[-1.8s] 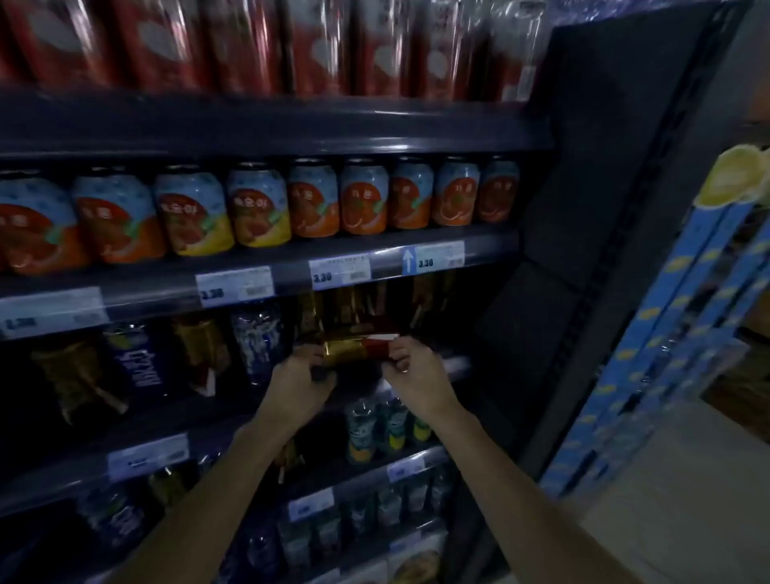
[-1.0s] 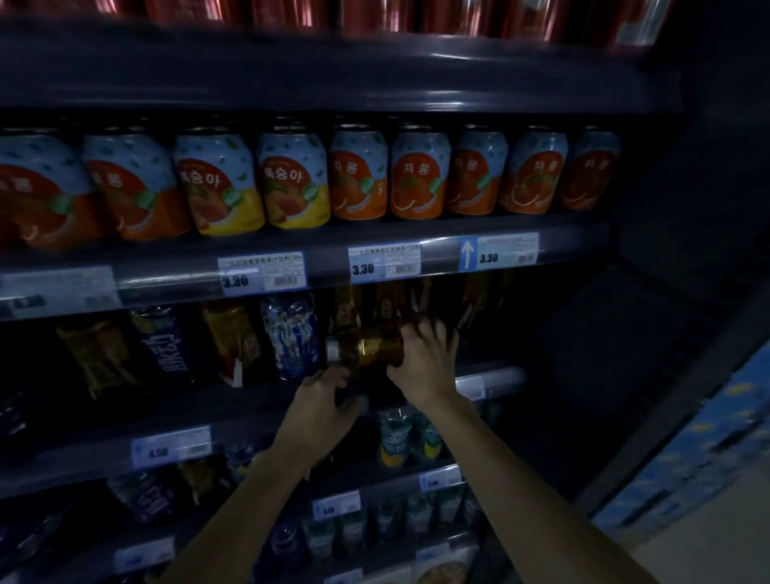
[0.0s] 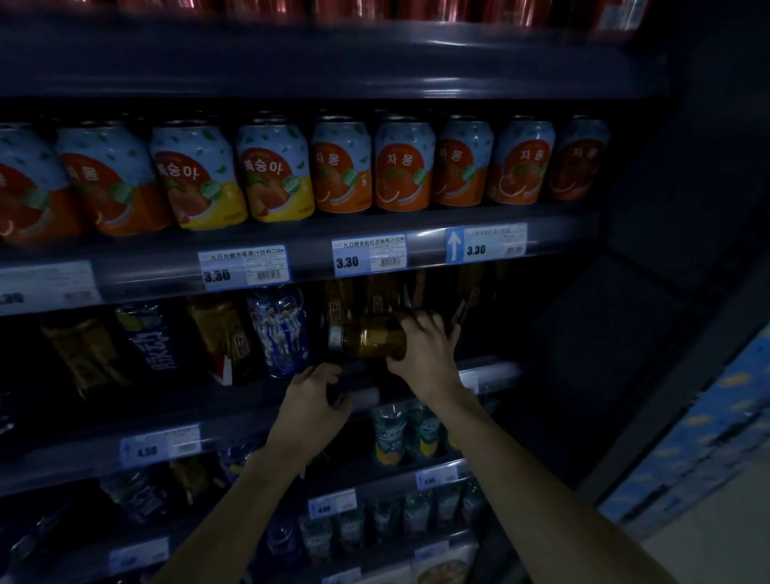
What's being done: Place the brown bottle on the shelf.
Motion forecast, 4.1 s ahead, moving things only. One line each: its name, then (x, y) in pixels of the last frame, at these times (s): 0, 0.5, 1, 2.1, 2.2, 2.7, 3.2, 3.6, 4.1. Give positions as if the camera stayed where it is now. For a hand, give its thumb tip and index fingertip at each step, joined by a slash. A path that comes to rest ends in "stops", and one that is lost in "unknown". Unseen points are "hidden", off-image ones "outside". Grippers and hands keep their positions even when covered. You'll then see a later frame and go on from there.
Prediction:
brown drink bottle: (378, 337) (393, 323) (437, 311) (430, 308) (427, 305) (427, 300) stops
left hand: (348, 391)/(340, 365) (347, 392)/(339, 366) (347, 393)/(341, 365) (347, 395)/(339, 368) (347, 396)/(340, 368) (347, 397)/(339, 367) (346, 398)/(339, 369) (347, 393)/(340, 365) (316, 393)/(309, 363)
right hand: (387, 358)/(398, 312) (400, 349)/(423, 315) (419, 325)/(445, 308) (419, 342)/(448, 328) (414, 339)/(444, 331) (416, 329)/(448, 318) (414, 316)/(442, 315) (411, 317)/(446, 314) (376, 338)/(405, 321)

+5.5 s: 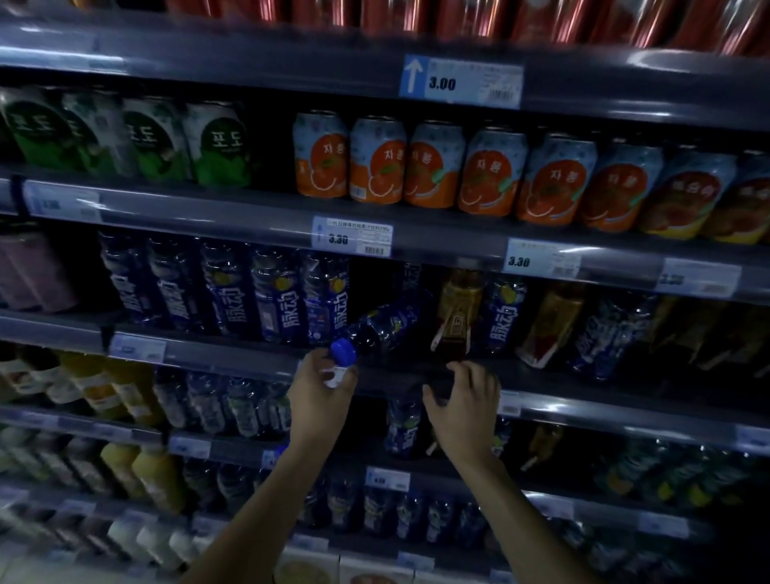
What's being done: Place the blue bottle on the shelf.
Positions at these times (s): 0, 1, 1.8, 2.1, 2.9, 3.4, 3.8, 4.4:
blue bottle with yellow fruit label: (380, 331) (372, 327) (357, 314) (361, 316) (372, 308) (378, 302) (391, 301) (393, 305)
left hand: (355, 365)/(337, 355) (358, 342)/(332, 321) (342, 294)/(327, 290) (350, 297)/(335, 286) (373, 281)/(350, 278) (402, 293)/(344, 269) (413, 305)/(363, 284) (407, 332)/(371, 307)
right hand: (425, 393)/(449, 375) (426, 405)/(448, 372) (431, 406)/(448, 369) (431, 407)/(447, 370) (436, 413)/(449, 374) stops

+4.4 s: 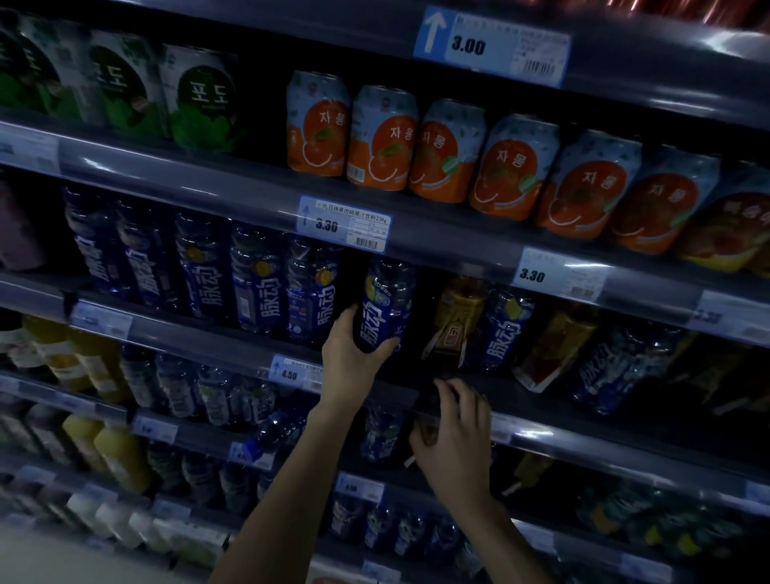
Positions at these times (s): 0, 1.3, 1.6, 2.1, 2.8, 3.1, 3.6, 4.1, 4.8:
blue bottle with yellow fruit label: (385, 305) (392, 308) (395, 302) (403, 311) stops
blue bottle with lime label: (280, 430) (280, 430) (280, 430) (280, 430) (280, 430) (280, 430) (278, 432) (271, 435) (287, 413)
left hand: (397, 337)/(360, 305) (403, 341)/(366, 307) (408, 335)/(372, 306) (389, 368)/(365, 336) (283, 453)/(259, 437) (270, 457)/(249, 448) (279, 449)/(261, 447) (289, 443)/(264, 430) (309, 405)/(286, 383)
right hand: (416, 429)/(438, 386) (414, 428)/(438, 384) (413, 428)/(438, 385) (406, 428)/(438, 387) (330, 475)/(347, 447) (317, 481)/(334, 455) (313, 477)/(334, 452) (314, 479)/(333, 453) (315, 485)/(331, 454)

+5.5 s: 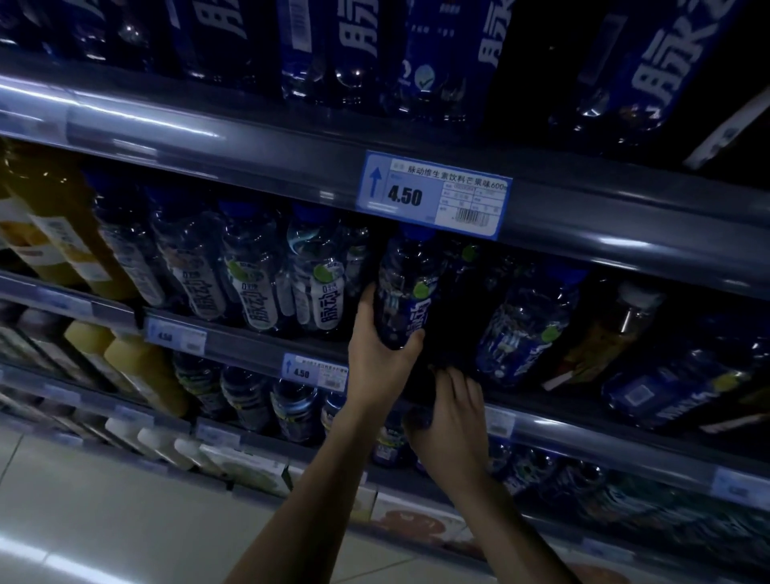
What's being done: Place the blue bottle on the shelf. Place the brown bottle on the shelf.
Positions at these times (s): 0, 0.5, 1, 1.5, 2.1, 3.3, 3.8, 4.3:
blue bottle with lime label: (407, 287) (420, 292) (430, 295) (436, 302) (439, 309) stops
brown drink bottle: (605, 337) (605, 337) (605, 337) (605, 337) (605, 337) (605, 348) (584, 344) (604, 350)
brown drink bottle: (742, 409) (742, 409) (742, 409) (742, 409) (742, 409) (746, 399) (737, 393) (740, 390)
left hand: (423, 328)/(375, 282) (438, 338)/(387, 305) (441, 341)/(396, 297) (434, 341)/(417, 307) (440, 349)/(411, 313) (627, 373)/(568, 334) (604, 362)/(556, 337) (621, 374)/(587, 354)
right hand: (410, 414)/(433, 373) (409, 416)/(436, 374) (410, 419)/(435, 380) (410, 414)/(434, 367) (460, 387)/(483, 349) (742, 415)/outside (719, 405)/outside (724, 413)/outside

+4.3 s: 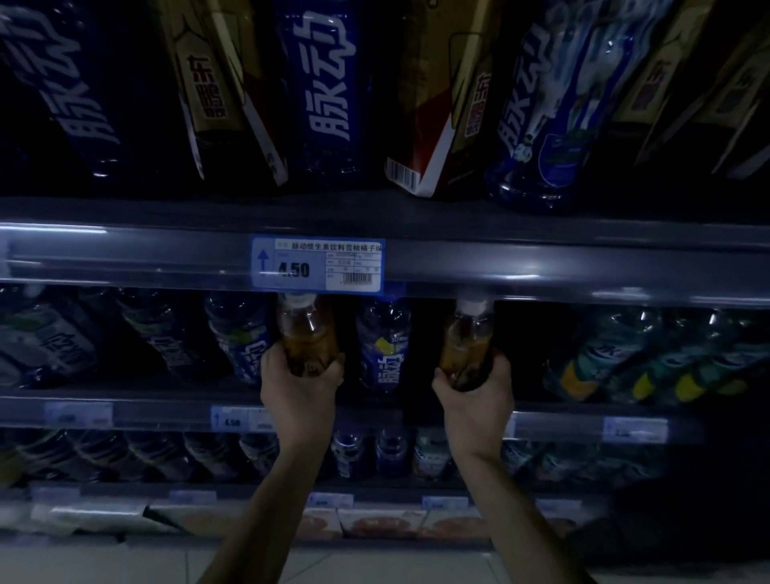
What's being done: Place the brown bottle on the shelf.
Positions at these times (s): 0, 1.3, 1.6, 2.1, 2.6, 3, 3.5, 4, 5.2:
brown drink bottle: (307, 340) (662, 186) outside outside outside outside outside outside outside
brown drink bottle: (467, 344) outside outside outside outside outside outside outside outside
left hand: (339, 356)/(306, 345) (738, 298)/(628, 219) outside outside outside outside outside outside outside
right hand: (434, 369)/(472, 349) outside outside outside outside outside outside outside outside

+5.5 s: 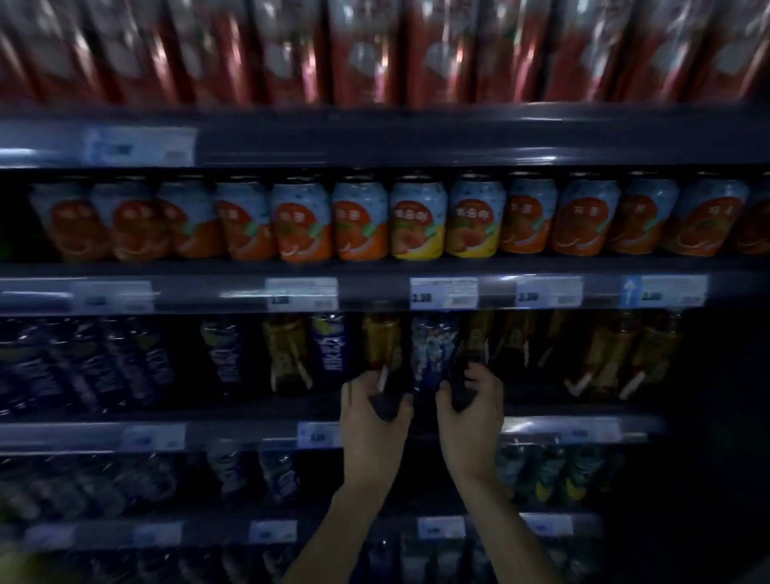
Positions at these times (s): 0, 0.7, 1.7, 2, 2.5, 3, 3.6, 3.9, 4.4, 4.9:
brown drink bottle: (286, 354) (286, 354) (288, 348) (287, 350) (284, 350) (277, 359) (293, 362) (345, 382) (453, 388) (492, 359)
brown drink bottle: (383, 347) (383, 347) (381, 346) (379, 347) (381, 347) (375, 355) (375, 382) (420, 384) (527, 388) (556, 363)
left hand: (410, 394)/(386, 375) (290, 384)/(258, 356) (313, 361)/(268, 350) (307, 366)/(266, 354) (306, 367)/(266, 358) (304, 383)/(266, 369) (318, 392)/(282, 370) (367, 419)/(328, 384) (477, 435)/(437, 397) (517, 394)/(474, 366)
right hand: (444, 382)/(467, 366) (362, 364)/(392, 349) (360, 366)/(397, 349) (354, 366)/(396, 351) (356, 365)/(397, 349) (350, 383)/(390, 358) (351, 417)/(391, 381) (392, 420)/(434, 387) (497, 426)/(538, 396) (533, 394)/(568, 370)

